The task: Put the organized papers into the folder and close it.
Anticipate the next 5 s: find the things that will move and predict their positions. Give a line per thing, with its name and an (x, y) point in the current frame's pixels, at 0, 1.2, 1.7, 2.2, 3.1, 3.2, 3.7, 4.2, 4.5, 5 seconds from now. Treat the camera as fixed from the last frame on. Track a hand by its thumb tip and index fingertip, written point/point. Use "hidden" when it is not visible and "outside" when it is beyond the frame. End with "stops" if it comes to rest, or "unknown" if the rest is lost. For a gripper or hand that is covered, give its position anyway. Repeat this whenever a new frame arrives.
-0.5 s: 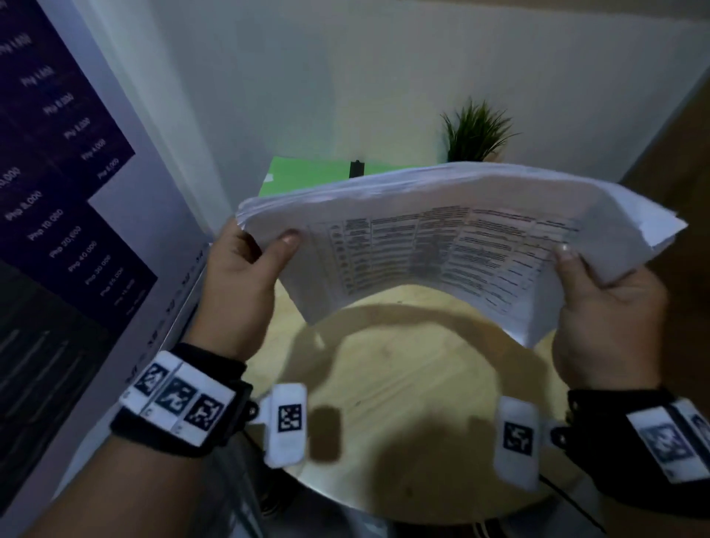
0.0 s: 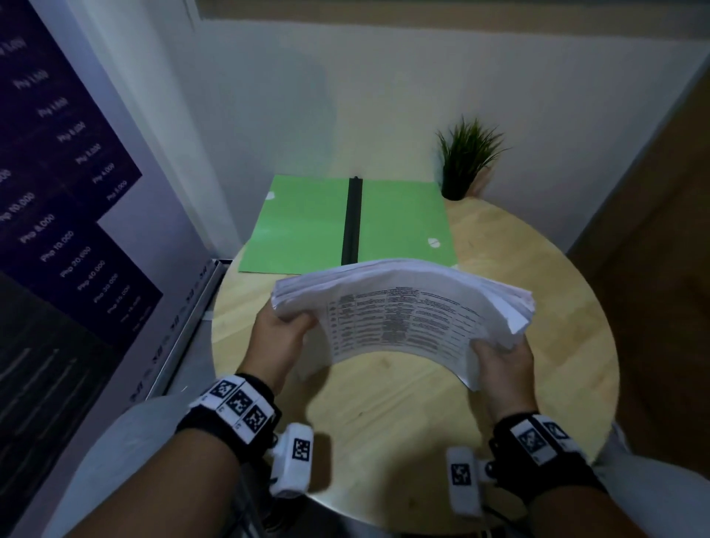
stack of printed papers: (402, 313) (469, 284) (514, 277) (494, 284) (430, 347) (427, 358) (417, 347) (419, 351) stops
green folder with black spine: (352, 222) (352, 222) (352, 222) (359, 221) (341, 354) (345, 351) (344, 347) (344, 347) (343, 347) (345, 358)
left hand: (310, 318)/(312, 287) (367, 282)/(372, 289) (367, 243)/(360, 247) (367, 261)/(366, 253) (319, 369)/(324, 336) (322, 363)/(324, 331) (324, 363)/(326, 329) (316, 364)/(322, 329) (252, 347)/(232, 323) (246, 281)/(265, 253)
right hand: (476, 341)/(489, 310) (482, 318)/(487, 290) (533, 305)/(535, 279) (515, 311)/(530, 279) (473, 373)/(462, 341) (466, 385)/(456, 350) (457, 363)/(450, 334) (454, 400)/(480, 338) (442, 441)/(445, 378) (441, 441)/(443, 378)

